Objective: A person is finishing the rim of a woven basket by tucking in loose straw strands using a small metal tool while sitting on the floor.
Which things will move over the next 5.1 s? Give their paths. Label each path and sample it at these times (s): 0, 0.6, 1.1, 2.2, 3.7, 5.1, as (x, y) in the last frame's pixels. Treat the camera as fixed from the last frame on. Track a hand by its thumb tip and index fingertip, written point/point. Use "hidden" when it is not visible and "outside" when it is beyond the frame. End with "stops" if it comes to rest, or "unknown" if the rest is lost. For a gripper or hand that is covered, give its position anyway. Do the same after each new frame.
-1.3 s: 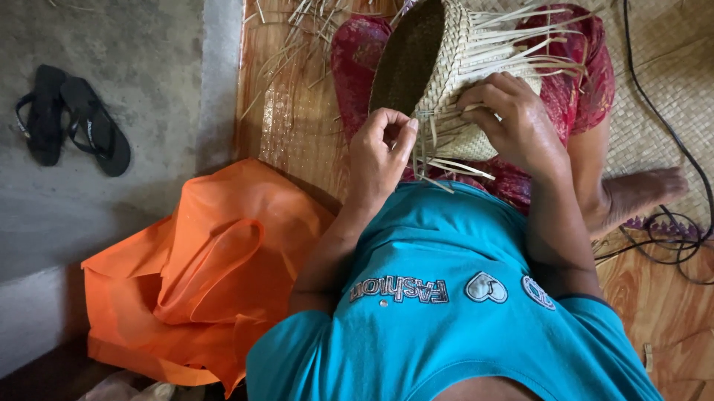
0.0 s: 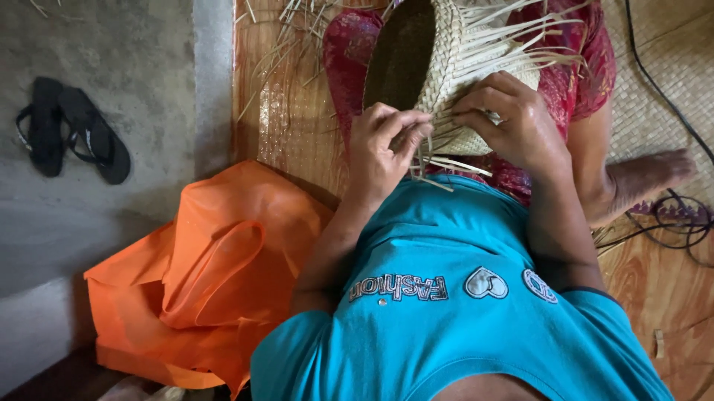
small metal weaving tool: hidden hidden (467, 115) (502, 93) (507, 89) (553, 73)
left hand: (428, 128)/(426, 117) (430, 135)/(423, 104) (424, 134)/(425, 122) (421, 136)/(425, 121) (434, 136)/(418, 129) (428, 129)/(411, 86)
right hand: (457, 119)/(459, 111) (470, 114)/(470, 110) (493, 96)/(497, 96) (520, 91)/(527, 81) (523, 88)/(531, 84) (570, 77)/(575, 73)

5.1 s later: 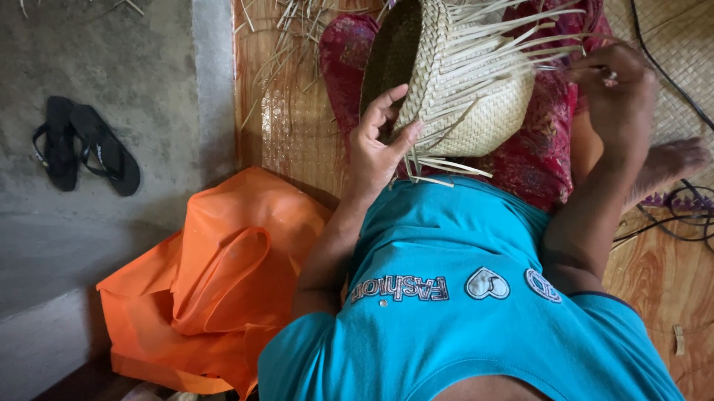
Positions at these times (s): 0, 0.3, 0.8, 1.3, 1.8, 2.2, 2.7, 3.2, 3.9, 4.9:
small metal weaving tool: (551, 67) (527, 83) (479, 116) (484, 103) (484, 102) (484, 101) (485, 102) (484, 100) hidden hidden
left hand: (423, 131)/(403, 89) (422, 136)/(407, 93) (426, 141)/(415, 97) (428, 136)/(415, 93) (427, 132)/(411, 89) (419, 124)/(418, 98) (412, 117)/(417, 100) (422, 119)/(417, 128) (417, 111)/(419, 126) (411, 95)/(426, 114)
right hand: (569, 71)/(573, 66) (677, 69)/(680, 78) (473, 111)/(475, 105) (462, 111)/(468, 102) (461, 108)/(471, 98) (461, 109)/(471, 98) (462, 109)/(472, 98) (462, 108)/(472, 97) (516, 77)/(519, 79) (479, 113)/(467, 115)

